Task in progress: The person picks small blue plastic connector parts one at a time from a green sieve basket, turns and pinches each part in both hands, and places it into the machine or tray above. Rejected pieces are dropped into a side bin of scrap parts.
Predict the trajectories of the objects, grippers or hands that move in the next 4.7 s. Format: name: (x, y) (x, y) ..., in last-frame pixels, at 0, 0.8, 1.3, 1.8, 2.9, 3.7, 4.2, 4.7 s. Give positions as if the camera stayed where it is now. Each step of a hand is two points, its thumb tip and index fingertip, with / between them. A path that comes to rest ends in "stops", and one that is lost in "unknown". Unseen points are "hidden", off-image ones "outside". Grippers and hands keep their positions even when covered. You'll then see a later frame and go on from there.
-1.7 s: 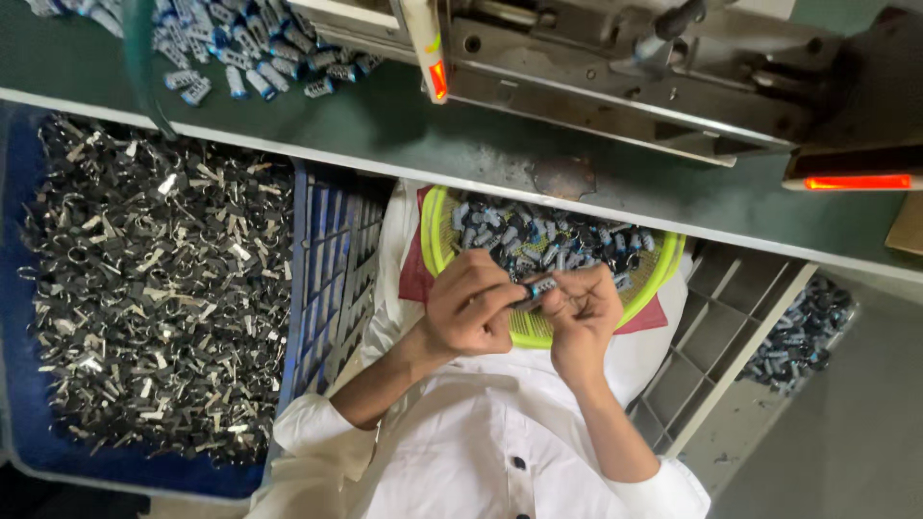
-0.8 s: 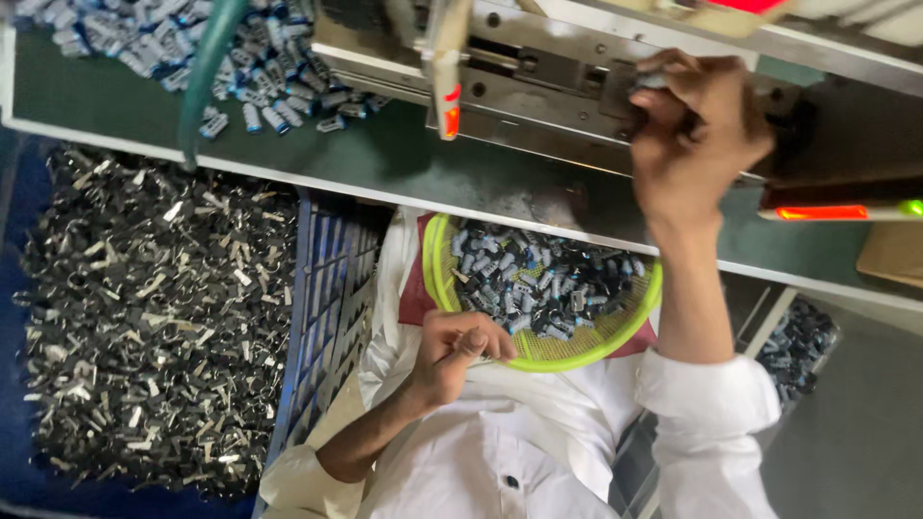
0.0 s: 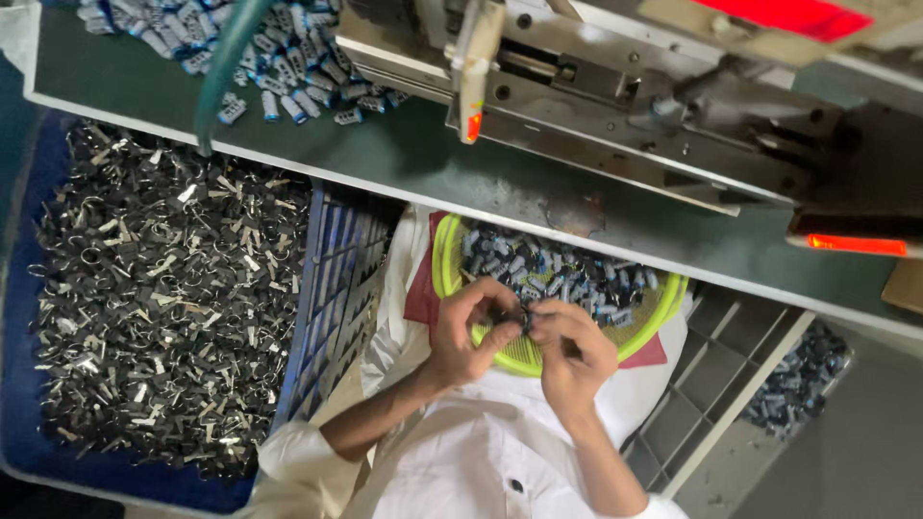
small blue-grey connector: (525, 317) (632, 235) (661, 97) (658, 101) hidden hidden hidden hidden
small blue-grey connector: hidden hidden hidden hidden (548, 323) (570, 302) (679, 99) (675, 103)
left hand: (526, 327)/(515, 309) (357, 300)/(382, 283) (534, 281)/(512, 267) (500, 309)/(516, 283) (530, 316)/(537, 306) (487, 353)/(487, 348) (484, 337)/(489, 344) (485, 327)/(490, 322)
right hand: (538, 322)/(547, 321) (634, 239)/(662, 240) (705, 114)/(689, 107) (553, 310)/(562, 283) (548, 327)/(571, 315) (555, 310)/(572, 280) (716, 117)/(713, 105) (536, 318)/(554, 277)

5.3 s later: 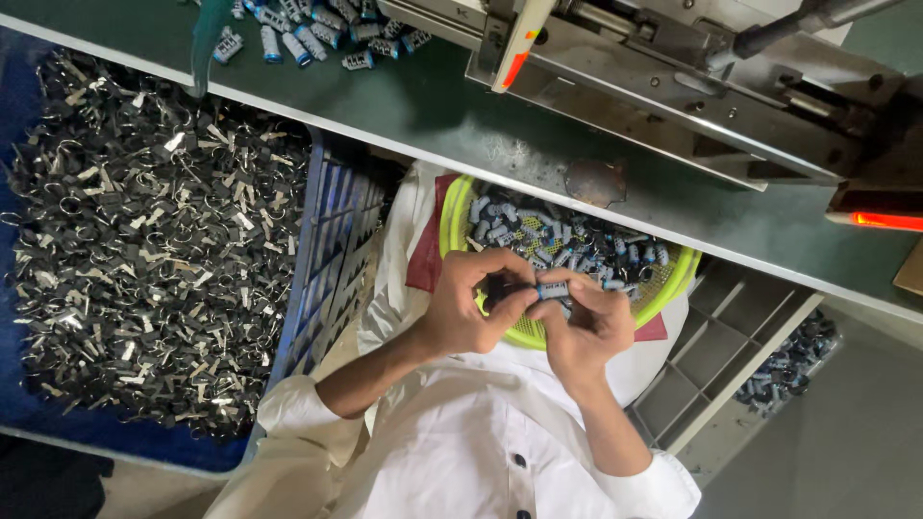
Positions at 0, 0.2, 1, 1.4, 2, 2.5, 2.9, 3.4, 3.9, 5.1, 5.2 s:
small blue-grey connector: (552, 291) (569, 282) (701, 59) (702, 62) (702, 62) hidden hidden hidden hidden hidden hidden
small blue-grey connector: hidden hidden hidden hidden (564, 289) (570, 296) (668, 230) (706, 58) (703, 69) hidden hidden
small blue-grey connector: hidden hidden hidden hidden hidden hidden hidden hidden (548, 273) (730, 57) (732, 49)
left hand: (530, 298)/(529, 288) (338, 311)/(419, 308) (522, 230)/(516, 238) (517, 226)/(517, 227) (543, 295)/(544, 271) (550, 308)/(541, 296) (511, 272)/(514, 261) (514, 276)/(505, 266) (536, 279)/(527, 258) (502, 297)/(509, 277) (506, 283)/(512, 272)
right hand: (546, 292)/(581, 289) (558, 287)/(585, 273) (736, 75)/(730, 70) (630, 257)/(622, 256) (561, 288)/(593, 284) (571, 290)/(593, 297) (665, 213)/(707, 229) (748, 96)/(744, 83) (563, 275)/(574, 271) (752, 79)/(747, 66) (755, 75)/(748, 58)

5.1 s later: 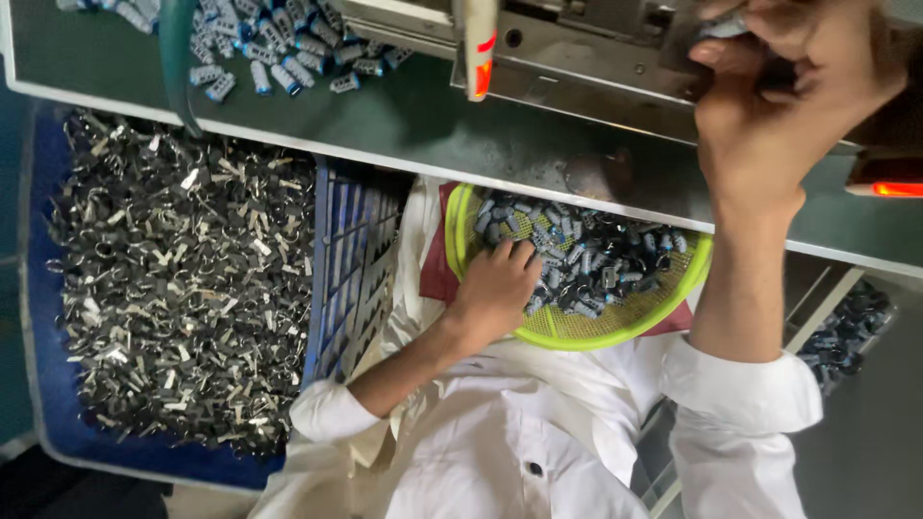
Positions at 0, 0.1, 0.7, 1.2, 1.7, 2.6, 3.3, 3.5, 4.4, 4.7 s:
small blue-grey connector: (724, 26) (724, 18) (694, 38) (694, 38) hidden hidden hidden hidden hidden hidden
small blue-grey connector: hidden hidden (523, 276) (566, 281) (641, 194) (698, 37) (698, 37) hidden hidden hidden
small blue-grey connector: hidden hidden hidden hidden hidden (548, 269) (572, 269) (662, 218) (692, 41) (692, 41)
left hand: (518, 298)/(523, 277) (521, 282)/(526, 271) (513, 275)/(516, 251) (542, 292)/(536, 275) (497, 260)/(501, 251) (530, 278)/(522, 241) (430, 386)/(435, 346) (377, 300)/(402, 263) (593, 296)/(587, 280) (591, 312)/(589, 299)
right hand: (752, 47)/(742, 34) (754, 41)/(741, 26) (538, 296)/(536, 258) (565, 283)/(588, 272) (635, 200)/(680, 200) (569, 260)/(559, 249) (580, 266)/(593, 260) (647, 210)/(686, 213) (629, 293)/(631, 280) (609, 303)/(616, 297)

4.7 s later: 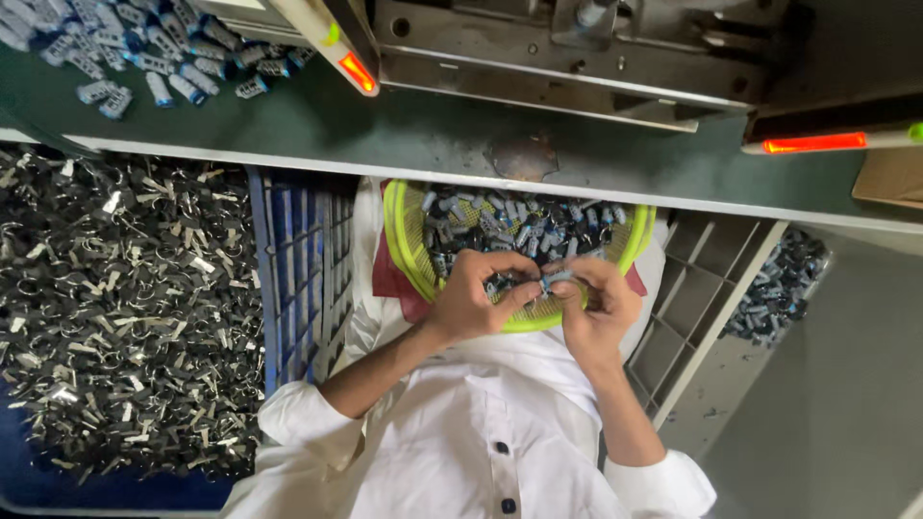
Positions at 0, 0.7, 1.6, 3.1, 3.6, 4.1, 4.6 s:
small blue-grey connector: (557, 280) (629, 98) (578, 23) hidden hidden hidden hidden
small blue-grey connector: hidden hidden (487, 276) hidden (598, 8) (598, 8) hidden
small blue-grey connector: hidden hidden hidden hidden (522, 275) (568, 230) outside
left hand: (538, 292)/(537, 279) (452, 266)/(468, 253) (485, 281)/(474, 254) (530, 267)/(522, 264) (507, 279)/(504, 274) (454, 260)/(459, 249) (446, 263)/(461, 284)
right hand: (560, 281)/(564, 274) (638, 121)/(663, 110) (506, 278)/(510, 271) (629, 80)/(606, 51) (530, 275)/(544, 267) (558, 233)/(586, 216) outside

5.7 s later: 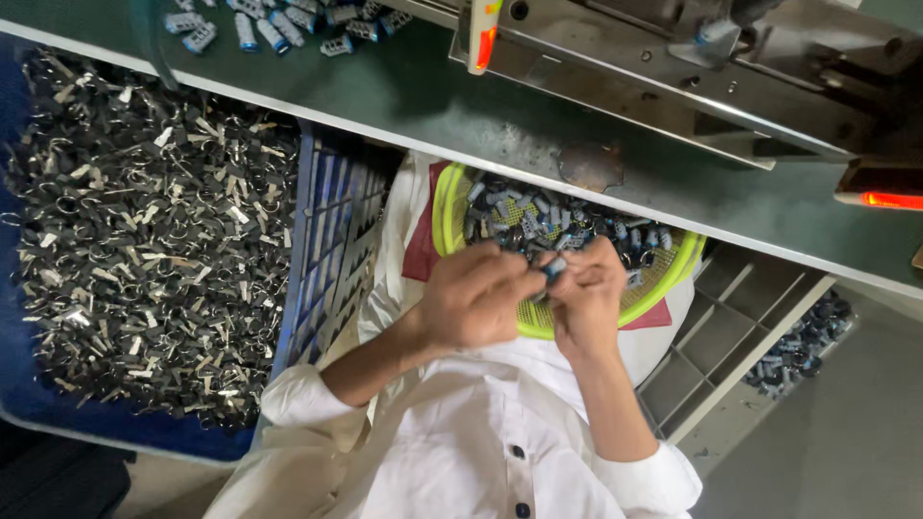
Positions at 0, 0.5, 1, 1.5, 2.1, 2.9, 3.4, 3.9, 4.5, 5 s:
small blue-grey connector: (552, 267) hidden hidden hidden (699, 26) hidden hidden hidden hidden hidden
small blue-grey connector: hidden hidden hidden (570, 287) (604, 277) (602, 286) (732, 114) (716, 25) (716, 25) hidden
small blue-grey connector: hidden hidden hidden hidden hidden hidden hidden (536, 258) (565, 270) (750, 175)
left hand: (527, 294)/(537, 284) (539, 316)/(542, 286) (606, 249)/(590, 238) (555, 286)/(556, 272) (597, 300)/(597, 266) (581, 336)/(591, 344) (515, 271)/(520, 268) (505, 277)/(508, 260) (541, 273)/(540, 265) (479, 266)/(486, 259)
right hand: (549, 267)/(569, 262) (709, 96)/(736, 108) (716, 70)/(726, 61) (561, 298)/(577, 262) (603, 278)/(621, 275) (598, 287)/(624, 284) (736, 128)/(772, 122) (694, 194)/(698, 168) (571, 268)/(596, 268) (727, 152)/(776, 170)

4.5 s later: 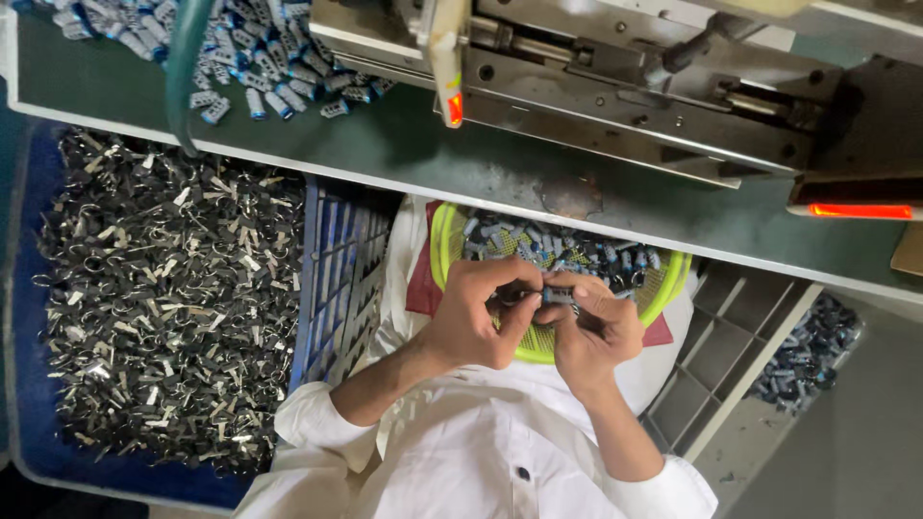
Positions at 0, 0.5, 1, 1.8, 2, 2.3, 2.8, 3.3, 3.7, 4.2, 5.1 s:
small blue-grey connector: (557, 296) (712, 197) hidden hidden hidden hidden hidden hidden hidden hidden hidden
small blue-grey connector: hidden hidden hidden (593, 328) (591, 318) (645, 276) (661, 67) (656, 76) (656, 76) hidden hidden
small blue-grey connector: hidden hidden hidden hidden hidden hidden hidden (534, 308) (553, 308) (669, 198) (633, 68)
left hand: (532, 299)/(531, 291) (476, 297)/(482, 290) (571, 317)/(571, 311) (570, 332)/(568, 318) (576, 324)/(572, 315) (518, 311)/(519, 303) (473, 308)/(488, 322) (515, 310)/(508, 293) (518, 316)/(533, 307) (407, 279)/(431, 285) (538, 288)/(540, 277)
right hand: (564, 294)/(586, 292) (689, 177)/(734, 191) (709, 148)/(695, 126) (594, 327)/(619, 329) (590, 314)/(624, 316) (639, 276)/(675, 272) (673, 70)/(679, 67) (544, 304)/(544, 296) (555, 309)/(577, 300) (655, 187)/(696, 190) (622, 281)/(625, 272)

